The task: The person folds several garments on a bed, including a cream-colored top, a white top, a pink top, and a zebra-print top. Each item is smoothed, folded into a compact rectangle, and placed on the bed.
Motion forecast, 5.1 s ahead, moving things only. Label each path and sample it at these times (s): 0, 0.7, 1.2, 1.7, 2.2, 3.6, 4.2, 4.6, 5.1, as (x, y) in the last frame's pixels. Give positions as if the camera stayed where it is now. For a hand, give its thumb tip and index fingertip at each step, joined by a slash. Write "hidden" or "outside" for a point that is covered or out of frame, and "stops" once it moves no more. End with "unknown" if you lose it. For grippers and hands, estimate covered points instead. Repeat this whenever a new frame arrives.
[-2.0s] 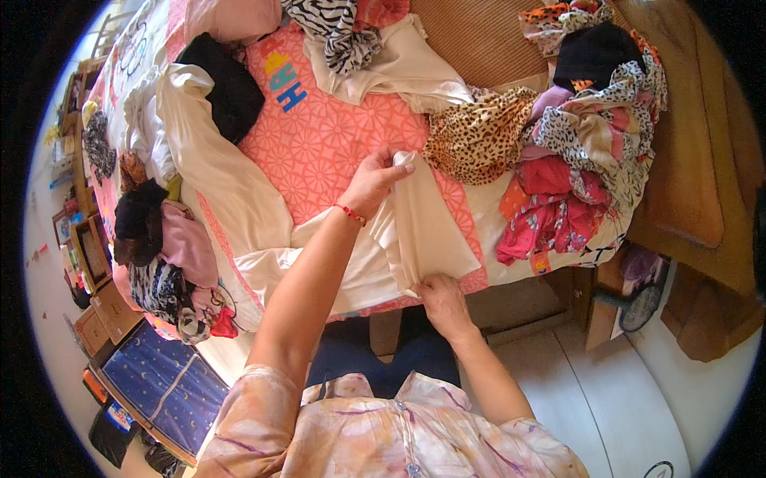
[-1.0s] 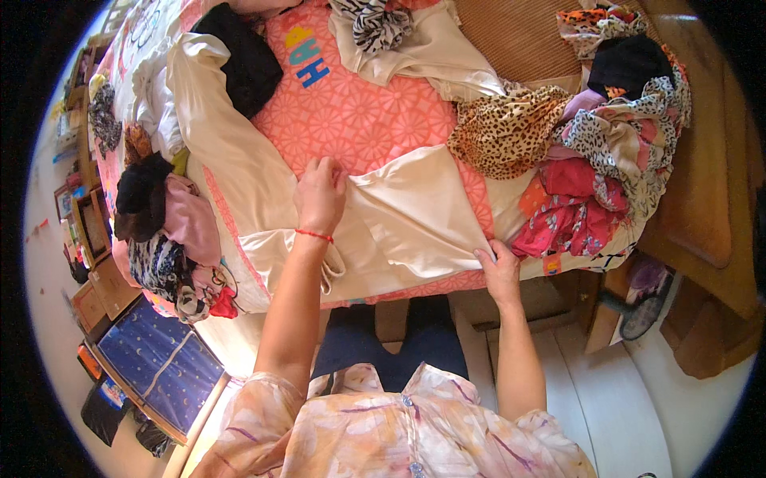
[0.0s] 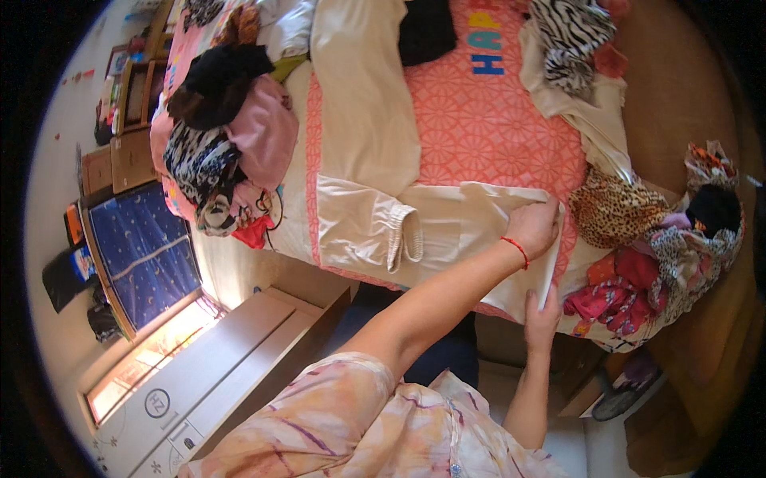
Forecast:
cream trousers: (389, 191) (381, 169) (376, 156) (380, 162) (361, 154) (316, 96) (349, 91) (356, 88) (288, 26)
left hand: (558, 225)/(550, 210) (329, 190)/(331, 184) (328, 205)/(320, 194) (339, 226)/(335, 222) (338, 228)/(338, 224) (293, 128)/(300, 120) outside (321, 14)/(319, 4) outside
right hand: (528, 295)/(534, 287) (340, 272)/(342, 240) (377, 257)/(383, 245) (384, 221)/(384, 216) (350, 182)/(351, 164) outside outside outside outside

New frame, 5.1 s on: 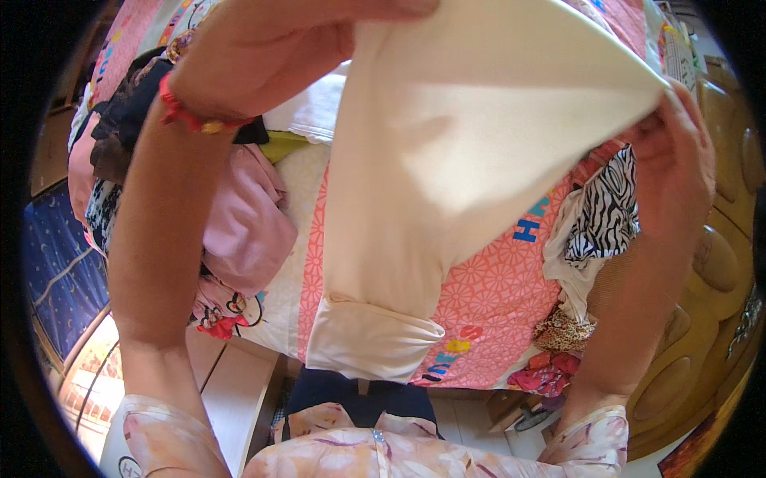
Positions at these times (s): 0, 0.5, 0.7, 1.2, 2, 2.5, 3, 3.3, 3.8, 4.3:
cream trousers: (407, 191) (421, 191) (424, 207) (367, 431) (366, 343) (376, 340) (372, 338) (375, 337) stops
left hand: outside outside outside (234, 420)/(242, 390) (316, 409)/(320, 401) (329, 302)/(328, 303) (316, 287)/(320, 286) (314, 319)/(316, 316) (325, 340)/(328, 343) (319, 342)/(322, 342)
right hand: (663, 94)/(642, 76) (625, 96)/(627, 90) (655, 108)/(656, 101) (486, 467)/(492, 443) (369, 428)/(366, 421) (444, 321)/(442, 317) (463, 315)/(455, 312) (430, 353)/(428, 352) (404, 369)/(407, 370) (418, 383)/(416, 382)

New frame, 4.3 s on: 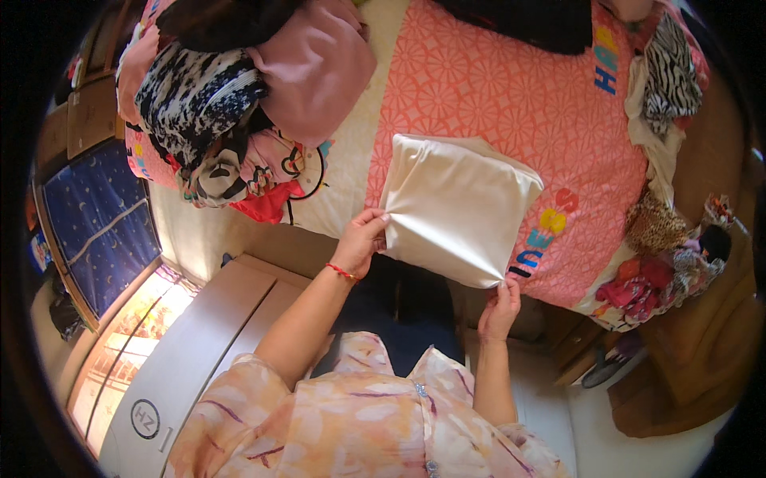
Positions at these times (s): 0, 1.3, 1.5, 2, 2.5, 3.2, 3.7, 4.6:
cream trousers: (457, 208) (443, 203) (440, 202) (441, 200) (437, 195) (447, 202) (457, 207) (466, 204)
left hand: (387, 216)/(392, 217) (381, 247)/(381, 247) (380, 241)/(378, 245) (378, 238)/(376, 243) (376, 240)/(374, 246) (384, 238)/(386, 238) (388, 221)/(393, 210) (408, 199)/(416, 178)
right hand: (501, 282)/(499, 282) (459, 274)/(458, 272) (463, 273)/(460, 271) (465, 269)/(462, 266) (445, 262)/(441, 262) (476, 258)/(464, 253) (506, 253)/(493, 241) (538, 230)/(526, 213)

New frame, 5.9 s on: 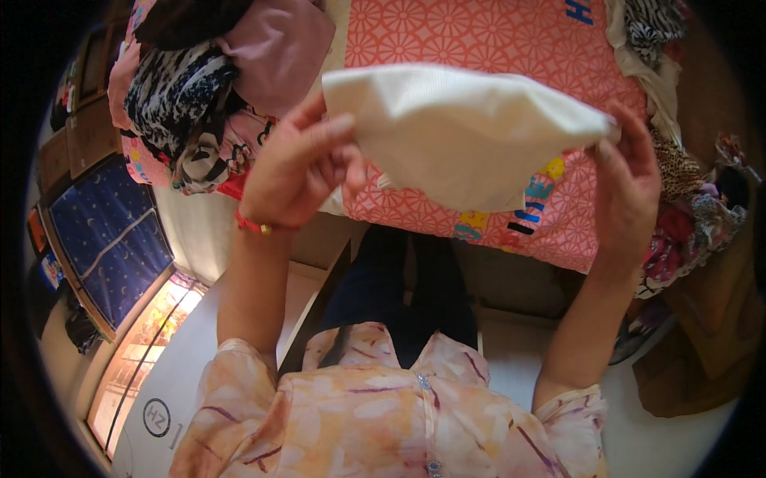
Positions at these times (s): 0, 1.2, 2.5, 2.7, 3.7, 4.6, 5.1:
cream trousers: (455, 134) (457, 159) (452, 148) (448, 151) outside stops
white satin sleeveless top: (656, 84) (656, 84) (656, 84) (656, 84) (656, 84) (656, 84) (641, 71)
left hand: (340, 117)/(363, 95) (404, 200)/(406, 195) (379, 172)/(371, 160) (405, 162)/(408, 155) outside unknown
right hand: (606, 142)/(613, 103) (521, 211)/(522, 208) (536, 167)/(542, 157) (497, 155)/(493, 149) outside (505, 36)/(492, 57) (627, 67)/(623, 60)

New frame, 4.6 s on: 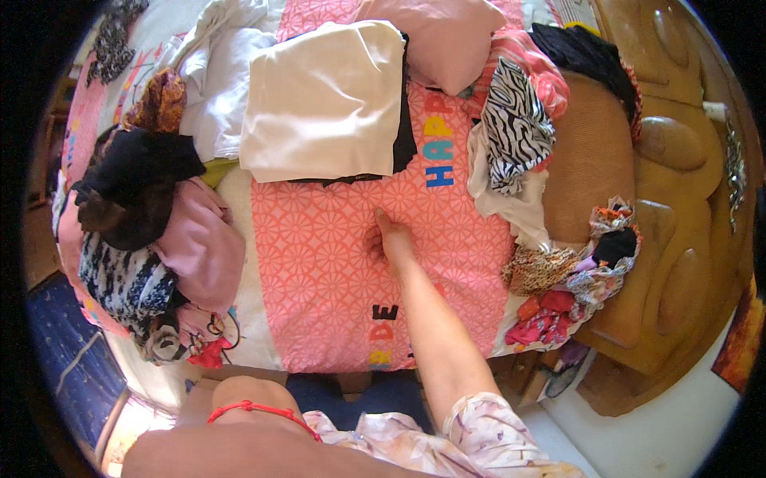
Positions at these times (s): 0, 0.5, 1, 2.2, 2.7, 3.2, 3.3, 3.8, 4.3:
white satin sleeveless top: (517, 206) (508, 197) (515, 197) (463, 426) outside (545, 381) (555, 380) (578, 429) outside
zebra-print top: (516, 125) (516, 125) (431, 217) (310, 277) (310, 277) (342, 261) (351, 246) (536, 200) (550, 197)
right hand: (379, 209)/(370, 233) (486, 209)/(484, 200) (435, 283)/(426, 280) (524, 428)/(525, 422) (630, 453)/(638, 447) (634, 436)/(663, 409) (634, 433)/(643, 413) (630, 460)/(634, 434) outside

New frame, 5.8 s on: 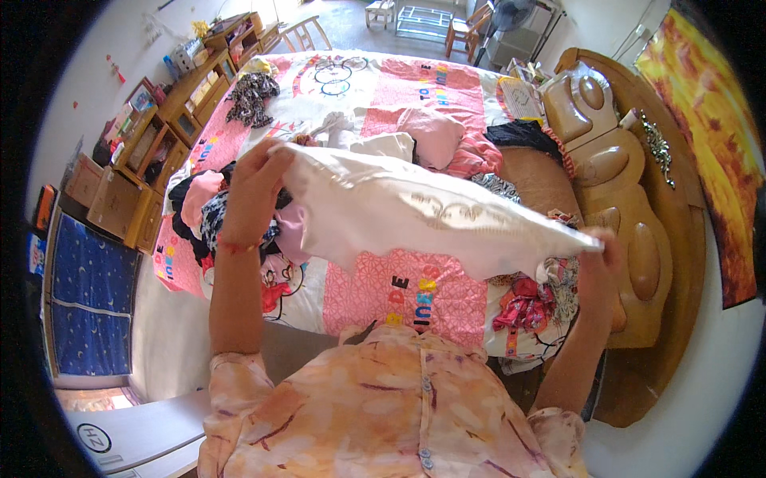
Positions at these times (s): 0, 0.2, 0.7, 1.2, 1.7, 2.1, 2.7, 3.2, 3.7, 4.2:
white satin sleeveless top: (419, 215) (400, 300) (416, 262) (412, 277) (409, 279) (409, 280) (407, 282) (416, 235) (412, 268) (414, 287)
left hand: (288, 154)/(296, 151) (234, 267)/(243, 270) (331, 186)/(335, 193) (361, 217)/(353, 215) (327, 304)/(327, 306) (328, 306)/(327, 307) (333, 296)/(333, 298) (309, 215)/(312, 217) (331, 291)/(334, 290) (331, 308)/(331, 310)
right hand: (586, 239)/(584, 241) (594, 354)/(586, 356) (535, 227)/(532, 231) (489, 223)/(491, 220) (482, 317)/(481, 317) (480, 318)/(478, 318) (477, 318)/(475, 320) (548, 266)/(545, 261) (494, 319)/(490, 317) (488, 334)/(486, 332)

